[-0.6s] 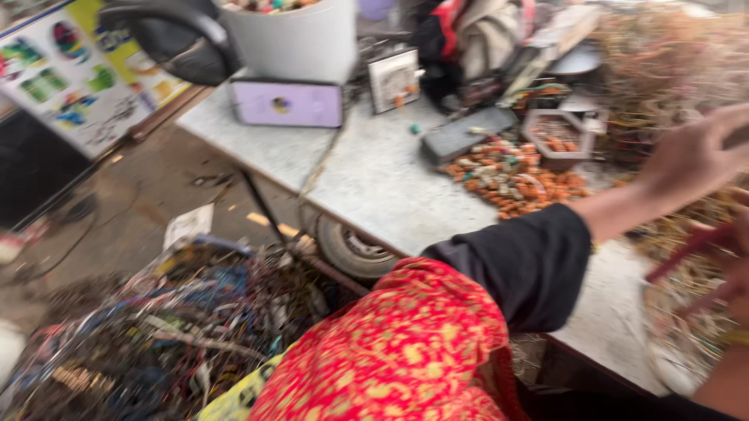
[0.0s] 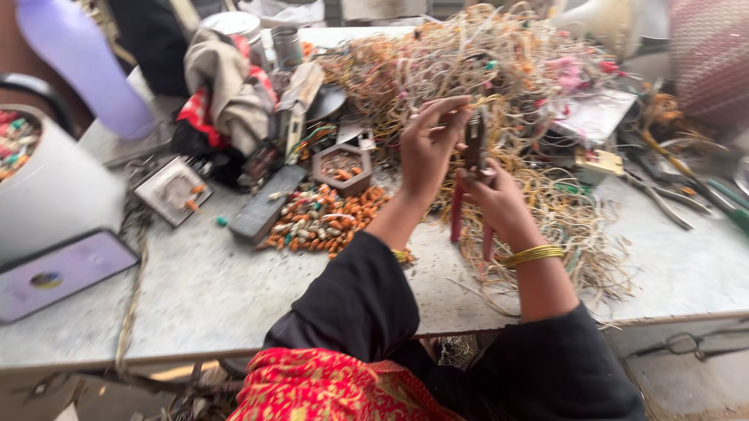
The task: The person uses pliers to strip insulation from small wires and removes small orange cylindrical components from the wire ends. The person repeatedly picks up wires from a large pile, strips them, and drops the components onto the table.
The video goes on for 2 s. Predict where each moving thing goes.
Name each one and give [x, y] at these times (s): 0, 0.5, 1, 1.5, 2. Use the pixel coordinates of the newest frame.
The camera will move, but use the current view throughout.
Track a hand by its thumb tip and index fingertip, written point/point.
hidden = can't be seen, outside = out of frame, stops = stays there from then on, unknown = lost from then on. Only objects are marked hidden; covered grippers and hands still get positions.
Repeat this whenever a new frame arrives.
red-handled pliers: [474, 170] [475, 173] [479, 172] [482, 173] [495, 169]
small thin wire: [470, 108] [476, 112] [482, 128] [484, 131] hidden
left hand: [467, 114]/[467, 99] [475, 124]/[475, 112] [480, 133]/[479, 125] [483, 133]/[482, 125] [465, 130]/[465, 124]
right hand: [461, 175]/[463, 159] [459, 175]/[466, 167] [464, 172]/[473, 166] [461, 169]/[459, 161] [478, 158]/[475, 162]

